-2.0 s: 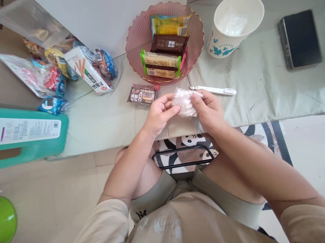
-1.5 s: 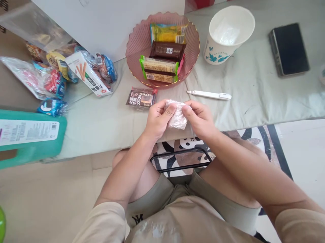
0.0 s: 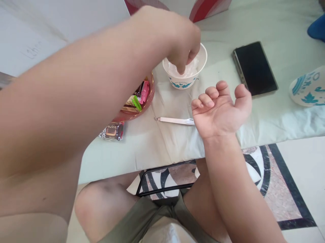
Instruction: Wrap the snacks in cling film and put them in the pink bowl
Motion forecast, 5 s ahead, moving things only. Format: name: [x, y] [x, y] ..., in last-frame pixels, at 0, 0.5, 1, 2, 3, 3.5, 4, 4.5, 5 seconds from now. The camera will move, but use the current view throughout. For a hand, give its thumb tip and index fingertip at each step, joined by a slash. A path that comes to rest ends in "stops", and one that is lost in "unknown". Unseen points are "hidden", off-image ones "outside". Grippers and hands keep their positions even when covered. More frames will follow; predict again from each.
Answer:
folded piece of clear cling film: [185, 68] [182, 70] [174, 75] hidden hidden hidden hidden hidden hidden
brown and red cocoa snack packet: [112, 131] [112, 131] [112, 131] [96, 147] [119, 148] [124, 148] [127, 151] [131, 149] [133, 146]
sheet of clear cling film: hidden hidden hidden [96, 148] [119, 149] [125, 147] [129, 150] [145, 145] [136, 145]
white utility knife: [177, 121] [177, 121] [177, 121] hidden [163, 131] [157, 143] stops
right hand: [243, 75]/[213, 90] [237, 76]/[205, 88] [177, 90]/[175, 99] unknown

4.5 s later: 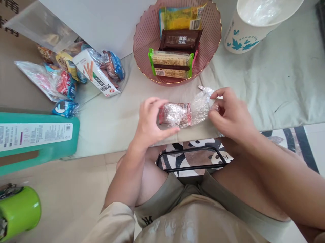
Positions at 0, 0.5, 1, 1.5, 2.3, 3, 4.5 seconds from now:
brown and red cocoa snack packet: [175, 114] [176, 112] [178, 113] [177, 122] [175, 121] [173, 128] [164, 72]
sheet of clear cling film: [193, 109] [180, 111] [179, 112] [177, 117] [175, 113] [170, 112] [180, 122]
left hand: [179, 127]/[167, 105] [141, 111]/[135, 109] [162, 120]/[164, 122] [141, 100]/[146, 106] [141, 82]/[145, 90] [142, 80]/[143, 90] [153, 89]/[153, 97]
right hand: [210, 112]/[208, 103] [222, 111]/[213, 89] [197, 118]/[196, 120] [194, 126]/[187, 129] [171, 141]/[177, 140] [174, 128]/[174, 125] [161, 70]/[175, 63]

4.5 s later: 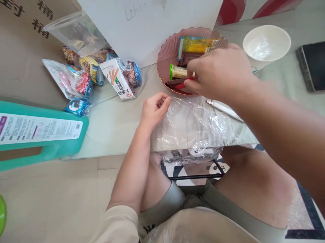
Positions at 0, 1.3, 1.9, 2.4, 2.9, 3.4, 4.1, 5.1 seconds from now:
sheet of clear cling film: [192, 128] [184, 130] [188, 118] [182, 120] [179, 119] [181, 129] [190, 122] [203, 110]
left hand: [171, 98]/[169, 104] [175, 116]/[168, 100] [164, 97]/[156, 99] [161, 96]/[153, 98] [155, 91]/[145, 95] [160, 99]/[149, 97] [160, 95]/[153, 99] [154, 99]/[152, 101]
right hand: [181, 83]/[192, 78] [214, 112]/[217, 113] [225, 104]/[227, 102] [206, 128]/[207, 132] [207, 137]/[211, 143] [207, 126]/[207, 120] [224, 101]/[224, 106] [239, 103]/[237, 106]

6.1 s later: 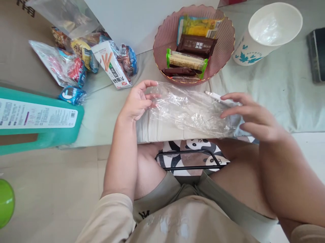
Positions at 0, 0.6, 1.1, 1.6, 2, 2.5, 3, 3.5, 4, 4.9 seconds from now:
sheet of clear cling film: [192, 110] [188, 125] [191, 111] [188, 93] [193, 90] [191, 99] [190, 116] [192, 108] [193, 108] [192, 104]
left hand: [155, 104]/[155, 87] [161, 115]/[166, 98] [158, 88]/[164, 90] [147, 85]/[175, 92] [187, 107]/[178, 93] [184, 107]/[184, 100] [169, 92]/[177, 106] [185, 112]/[182, 91] [181, 105]/[179, 102] [171, 101]/[176, 96]
right hand: [234, 121]/[222, 117] [194, 122]/[199, 118] [200, 114]/[210, 112] [196, 113]/[209, 115] [200, 110]/[211, 111] [200, 107]/[197, 104] [206, 105]/[206, 113] [199, 104]/[205, 84] [201, 104]/[200, 102] [200, 107]/[209, 105]

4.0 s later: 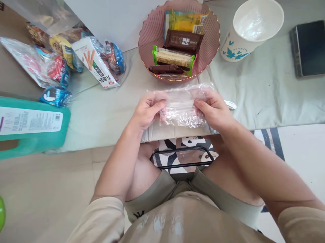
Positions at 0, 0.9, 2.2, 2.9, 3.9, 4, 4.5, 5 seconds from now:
sheet of clear cling film: [181, 107] [181, 103] [265, 15] [256, 29] outside outside hidden hidden
white paper cup with teal leaves: [252, 30] [252, 30] [252, 30] [252, 30] [286, 16] outside outside outside
left hand: [170, 104]/[168, 101] [161, 100]/[165, 95] [243, 23]/[263, 0] [244, 30]/[252, 27] [265, 29]/outside [284, 9]/outside outside outside/[291, 2]
right hand: [189, 102]/[189, 100] [189, 106]/[198, 103] [278, 45]/[270, 49] [295, 39]/[290, 44] [291, 27]/[291, 28] [315, 9]/[319, 8] outside unknown

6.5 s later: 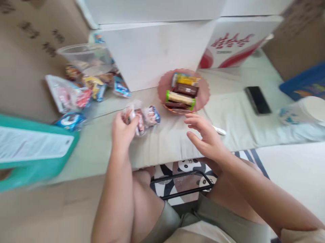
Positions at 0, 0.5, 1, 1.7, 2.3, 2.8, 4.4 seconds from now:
white utility knife: [219, 130] [219, 130] [219, 130] [219, 130] [209, 128] [222, 130] [222, 132]
white paper cup with teal leaves: [310, 111] [310, 111] [324, 100] [240, 92] [228, 92] stops
film-wrapped white snack packet with orange sticks: [134, 119] [148, 113] [148, 113] [148, 113] [135, 117] [174, 131] [198, 134]
film-wrapped blue and brown snack packet: [151, 116] [151, 116] [151, 116] [151, 116] [151, 116] [181, 98] [169, 115]
left hand: [137, 118]/[128, 115] [234, 126]/[236, 127] [265, 130]/[262, 132] [240, 119]/[237, 120] [141, 122]/[130, 111] [168, 129]/[169, 121] [202, 146]/[197, 127]
right hand: [188, 133]/[184, 123] [314, 123]/[312, 118] outside/[324, 111] [245, 103]/[236, 104] [209, 132]/[209, 130] [207, 133]/[203, 130] [211, 136]/[197, 124]

